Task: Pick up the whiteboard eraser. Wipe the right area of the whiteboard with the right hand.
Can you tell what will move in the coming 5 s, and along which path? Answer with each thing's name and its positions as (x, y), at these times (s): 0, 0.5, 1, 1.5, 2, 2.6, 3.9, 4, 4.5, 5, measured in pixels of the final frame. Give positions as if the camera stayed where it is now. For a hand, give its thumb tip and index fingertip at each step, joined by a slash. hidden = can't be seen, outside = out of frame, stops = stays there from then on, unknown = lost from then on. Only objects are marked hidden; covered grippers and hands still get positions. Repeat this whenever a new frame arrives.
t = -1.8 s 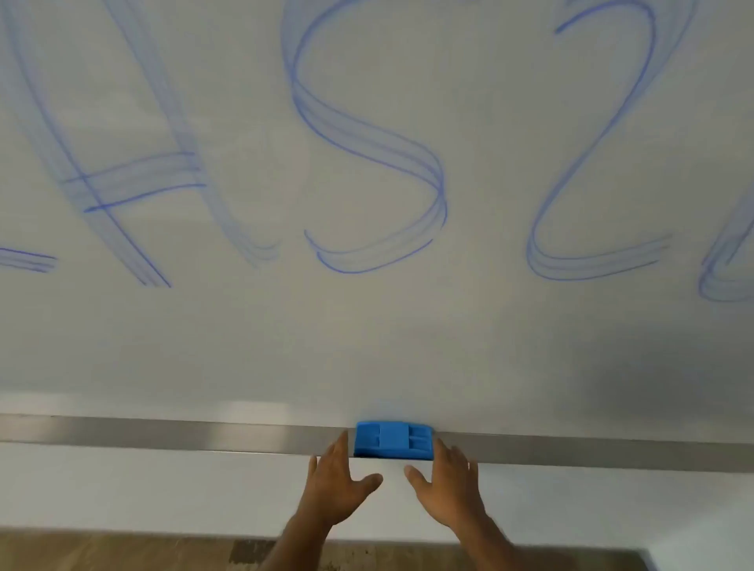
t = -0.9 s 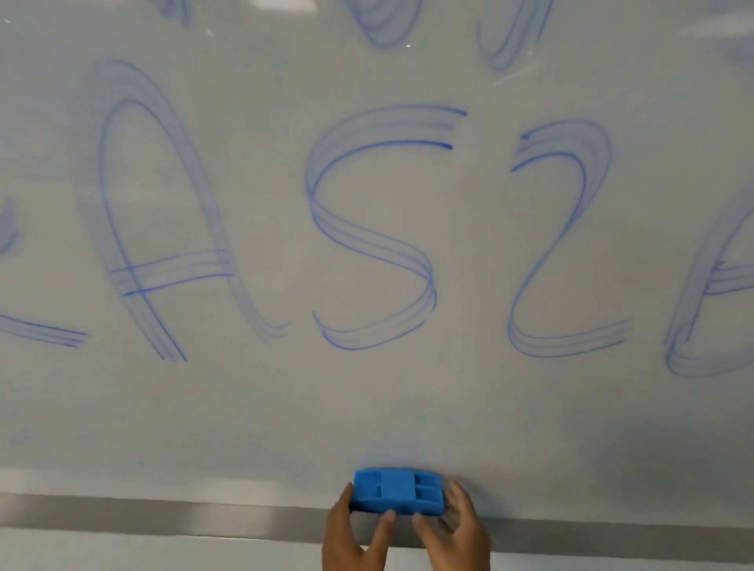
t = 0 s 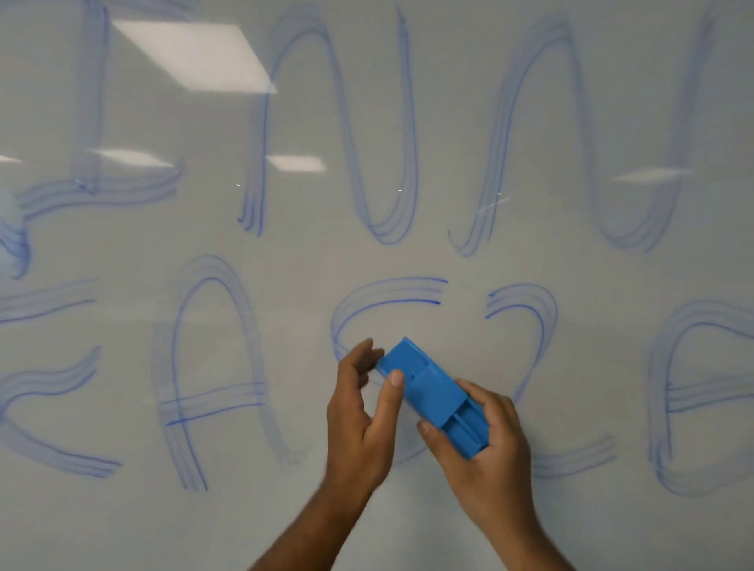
blue whiteboard eraser: (435, 396) (482, 237) (464, 244) (463, 251) (472, 224) (543, 170) (497, 178) (564, 111) (513, 144) (588, 106)
left hand: (396, 378)/(378, 344) (352, 234)/(322, 202) (341, 220)/(317, 177) (340, 221)/(317, 175) (342, 221)/(318, 176) (341, 222)/(317, 179) (340, 224)/(318, 179) (340, 224)/(318, 180) (345, 212)/(319, 174) (485, 175)/(451, 122)
right hand: (421, 431)/(454, 388) (474, 258)/(514, 233) (469, 265)/(485, 216) (478, 263)/(487, 216) (477, 247)/(492, 196) (538, 195)/(575, 146) (516, 182)/(531, 126) (562, 135)/(603, 82) (535, 153)/(559, 96) (591, 129)/(628, 70)

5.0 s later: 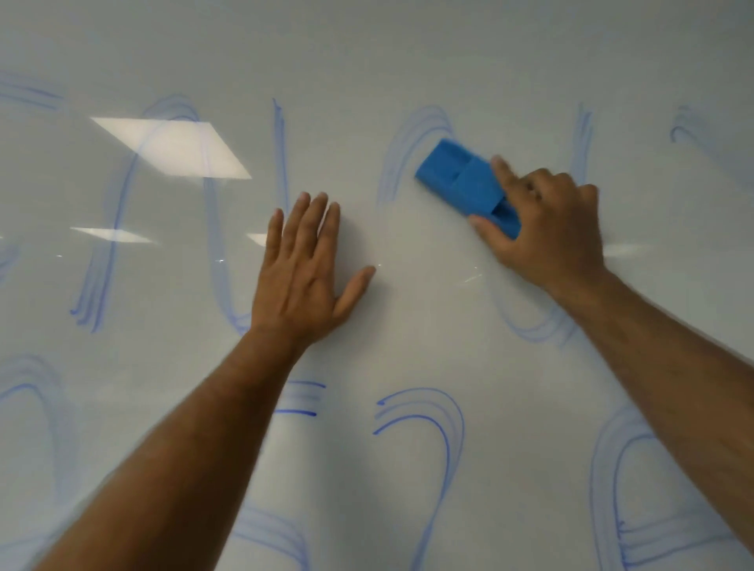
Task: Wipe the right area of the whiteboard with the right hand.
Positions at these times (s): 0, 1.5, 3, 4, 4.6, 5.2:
blue whiteboard eraser: (474, 188) (456, 112) (434, 163) (406, 144) (492, 111) (509, 221)
left hand: (361, 260)/(322, 204) (379, 259)/(337, 200) (382, 262)/(332, 192) (384, 264)/(330, 190) (382, 265)/(334, 194) (391, 264)/(357, 197)
right hand: (478, 211)/(505, 154) (461, 135)/(496, 80) (446, 183)/(459, 126) (413, 167)/(427, 108) (495, 134)/(521, 81) (519, 244)/(523, 192)

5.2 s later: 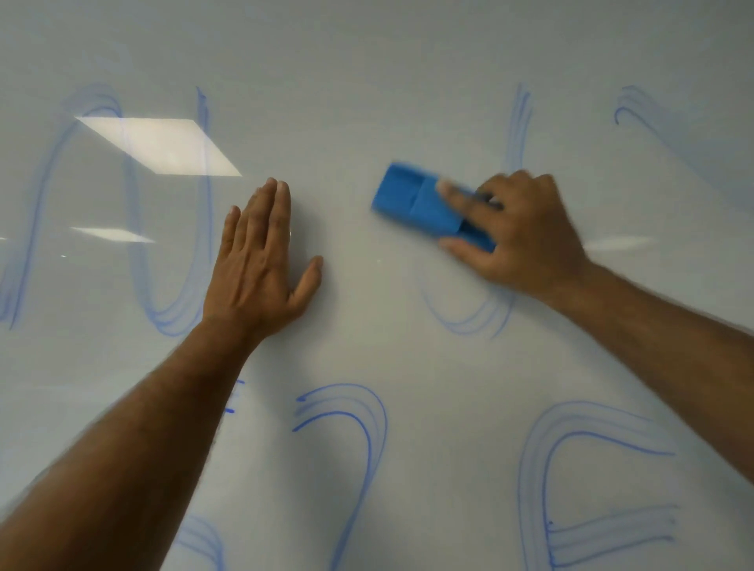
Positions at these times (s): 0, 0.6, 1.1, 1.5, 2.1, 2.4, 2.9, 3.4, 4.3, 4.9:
blue whiteboard eraser: (435, 208) (446, 335) (464, 359) (493, 339) (454, 333) (493, 311) (492, 275) (530, 146) (517, 105) (482, 159)
left hand: (312, 255)/(274, 186) (372, 233)/(343, 170) (392, 232)/(372, 177) (392, 234)/(370, 177) (393, 233)/(372, 179) (393, 233)/(371, 179) (394, 234)/(372, 180) (404, 227)/(382, 174) (424, 224)/(399, 171) (426, 224)/(401, 170)
right hand: (446, 232)/(448, 178) (465, 341)/(444, 299) (489, 347)/(472, 304) (514, 352)/(504, 307) (469, 359)/(464, 309) (508, 330)/(500, 281) (513, 288)/(506, 239) (536, 173)/(552, 115) (541, 125)/(560, 65) (502, 183)/(500, 128)

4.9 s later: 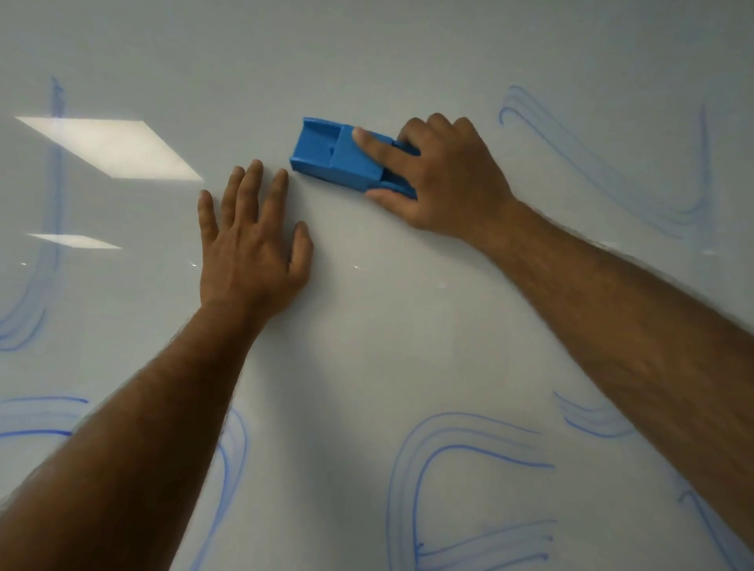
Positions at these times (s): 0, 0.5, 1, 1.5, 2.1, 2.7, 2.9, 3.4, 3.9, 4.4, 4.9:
blue whiteboard eraser: (357, 158) (564, 82) (510, 183) (561, 198) (631, 176) (658, 197) (594, 280) (746, 179) (680, 241) (670, 217) (747, 100)
left hand: (298, 227)/(272, 170) (296, 228)/(271, 172) (339, 231)/(313, 181) (409, 242)/(384, 186) (410, 242)/(383, 186) (410, 243)/(384, 188) (413, 243)/(387, 187) (424, 241)/(396, 188) (545, 235)/(517, 179) stops
right hand: (378, 184)/(375, 126) (558, 111)/(603, 57) (524, 215)/(528, 159) (571, 226)/(585, 169) (626, 207)/(664, 154) (652, 228)/(697, 174) (608, 305)/(608, 249) (737, 213)/outside (693, 261)/(690, 211) (688, 241)/(685, 189) (745, 130)/outside

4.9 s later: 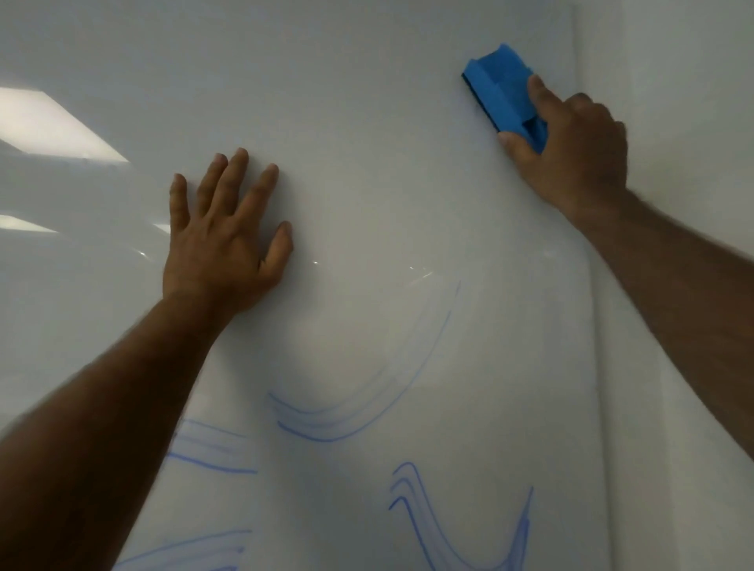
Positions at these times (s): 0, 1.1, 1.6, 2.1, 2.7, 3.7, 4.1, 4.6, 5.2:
blue whiteboard eraser: (510, 101) (497, 123) (514, 125) (399, 340) (405, 330) (363, 382) (297, 471) (419, 492) (528, 527)
left hand: (280, 224)/(262, 163) (280, 225)/(261, 166) (279, 227)/(261, 167) (278, 228)/(259, 168) (265, 250)/(247, 190) (253, 271)/(236, 215) (252, 272)/(235, 216) (250, 275)/(235, 218) (246, 292)/(233, 231)
right hand: (507, 131)/(544, 75) (498, 155)/(528, 96) (504, 157)/(543, 103) (411, 373)/(405, 322) (404, 376)/(415, 319) (371, 408)/(374, 354) (316, 491)/(298, 439) (412, 538)/(441, 473) (495, 565)/(563, 517)

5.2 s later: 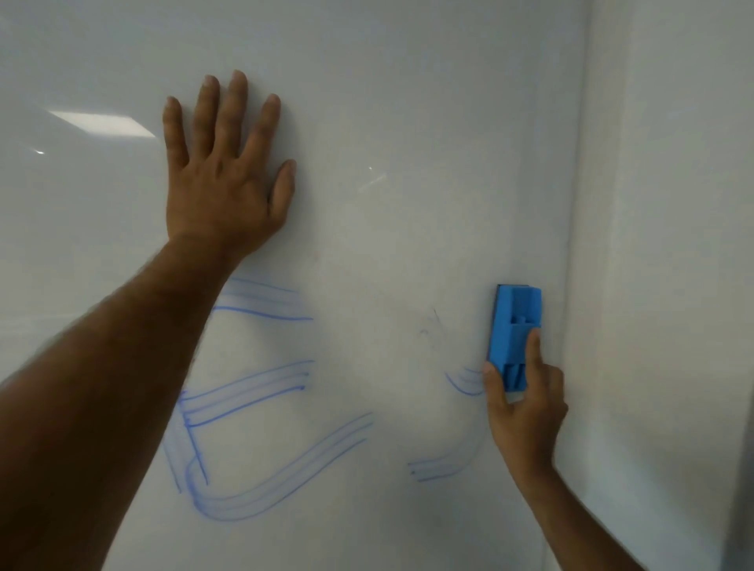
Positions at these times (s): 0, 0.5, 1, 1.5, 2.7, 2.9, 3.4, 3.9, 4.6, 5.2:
blue whiteboard eraser: (515, 338) (520, 362) (530, 347) (409, 352) (330, 343) (409, 321) (393, 318) (346, 287) (331, 248) (502, 305)
left hand: (283, 160)/(260, 91) (281, 163)/(259, 96) (280, 164)/(258, 97) (279, 164)/(256, 100) (204, 168)/(177, 103) (205, 167)/(178, 102) (212, 166)/(179, 104) (213, 170)/(180, 105) (214, 172)/(180, 106) (321, 185)/(300, 121)
right hand: (491, 363)/(539, 328) (496, 388)/(543, 350) (507, 370)/(551, 333) (413, 378)/(424, 329) (360, 357)/(336, 317) (427, 342)/(433, 295) (397, 342)/(399, 292) (370, 296)/(344, 248) (351, 273)/(329, 218) (495, 333)/(514, 284)

